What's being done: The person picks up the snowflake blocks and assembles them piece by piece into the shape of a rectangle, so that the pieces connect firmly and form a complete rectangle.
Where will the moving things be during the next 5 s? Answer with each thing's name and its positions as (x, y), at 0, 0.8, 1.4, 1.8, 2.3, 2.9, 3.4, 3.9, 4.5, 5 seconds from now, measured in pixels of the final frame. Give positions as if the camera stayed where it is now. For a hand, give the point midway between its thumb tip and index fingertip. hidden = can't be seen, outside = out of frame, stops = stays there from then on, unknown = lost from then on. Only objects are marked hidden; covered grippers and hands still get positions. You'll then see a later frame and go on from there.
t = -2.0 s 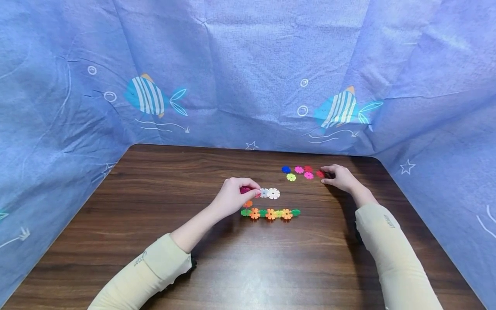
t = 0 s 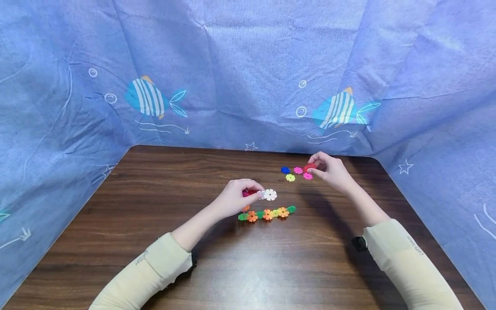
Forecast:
red snowflake block: (312, 165) (290, 182) (280, 192) (279, 192) stops
right hand: (310, 168) (289, 184) (281, 195) (278, 197) (278, 195) (290, 186) (295, 178) (295, 173) (295, 178) (292, 179)

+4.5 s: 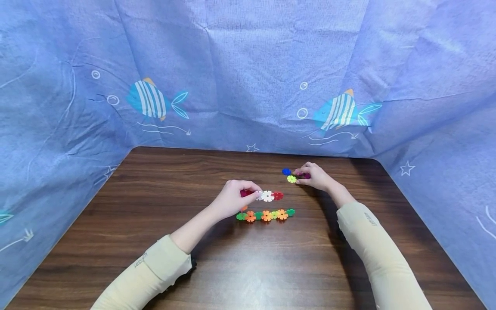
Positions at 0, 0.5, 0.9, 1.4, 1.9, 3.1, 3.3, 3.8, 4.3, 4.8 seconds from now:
yellow snowflake block: (291, 179) (291, 179) (292, 179) (291, 180) (295, 175) (292, 184) (290, 187) (285, 194) stops
right hand: (296, 179) (293, 180) (295, 181) (294, 180) (298, 174) (294, 180) (292, 185) (287, 191) (284, 194) (282, 193)

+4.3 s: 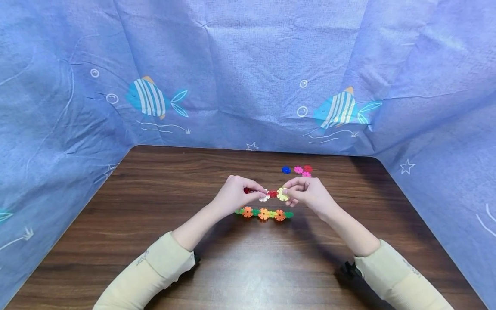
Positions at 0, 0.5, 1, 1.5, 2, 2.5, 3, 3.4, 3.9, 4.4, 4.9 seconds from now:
right hand: (284, 192) (282, 192) (279, 192) (281, 192) (296, 183) (312, 177) (310, 174) (310, 174) (308, 176) (309, 181) (311, 183)

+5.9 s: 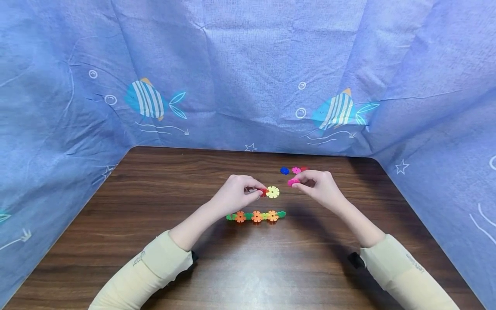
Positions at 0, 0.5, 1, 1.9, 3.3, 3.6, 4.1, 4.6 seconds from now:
multicolored snowflake block frame: (252, 209) (252, 210) (253, 211) (250, 212) (245, 218) (248, 225) (255, 233) (259, 238)
red snowflake block: (264, 191) (264, 192) (264, 192) (264, 196) (252, 190) (251, 196) (250, 203) (249, 210)
yellow snowflake block: (273, 192) (273, 192) (272, 194) (271, 198) (257, 182) (255, 189) (253, 196) (250, 201)
pink snowflake block: (293, 182) (285, 189) (284, 191) (281, 195) (263, 175) (261, 182) (257, 187) (253, 193)
left hand: (265, 193) (265, 193) (268, 195) (269, 198) (253, 187) (251, 192) (249, 198) (248, 198)
right hand: (293, 185) (286, 191) (283, 196) (279, 199) (309, 173) (309, 172) (307, 171) (307, 176)

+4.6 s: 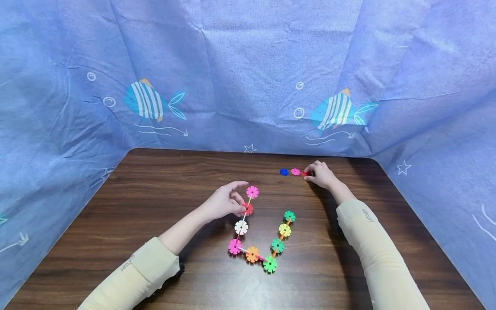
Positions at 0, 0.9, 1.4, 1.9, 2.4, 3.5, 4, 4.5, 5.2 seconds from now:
multicolored snowflake block frame: (259, 238) (256, 230) (255, 230) (261, 228) (264, 228) (265, 230) stops
red snowflake block: (305, 174) (305, 172) (299, 167) (286, 172) (271, 183) (263, 188) stops
left hand: (247, 197) (243, 193) (243, 193) (245, 193) (249, 192) stops
right hand: (306, 176) (306, 172) (299, 169) (285, 175) (271, 185) (264, 191) (263, 192) (262, 193) (270, 183)

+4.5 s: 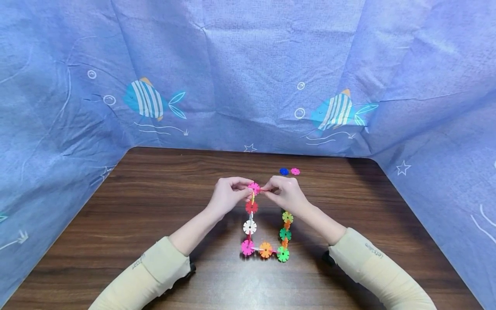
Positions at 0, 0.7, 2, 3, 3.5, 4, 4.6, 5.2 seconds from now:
multicolored snowflake block frame: (267, 232) (268, 233) (264, 232) (265, 234) (265, 234) (265, 226) (263, 210) (263, 207)
red snowflake block: (252, 208) (252, 209) (246, 210) (246, 211) (246, 211) (247, 203) (246, 192) (246, 191)
yellow snowflake block: (253, 198) (252, 200) (246, 201) (246, 202) (246, 202) (247, 195) (245, 185) (247, 184)
pink snowflake block: (254, 189) (252, 190) (246, 191) (246, 192) (246, 192) (247, 185) (245, 176) (247, 176)
red snowflake block: (263, 189) (262, 191) (254, 192) (254, 194) (254, 193) (256, 185) (255, 176) (256, 176)
pink snowflake block: (295, 171) (295, 171) (295, 171) (296, 175) (294, 170) (289, 164) (276, 170) (268, 174)
left hand: (253, 188) (253, 190) (247, 191) (247, 192) (247, 192) (247, 185) (245, 176) (246, 176)
right hand: (263, 193) (271, 184) (295, 172) (295, 175) (294, 172) (289, 166) (276, 172) (268, 177)

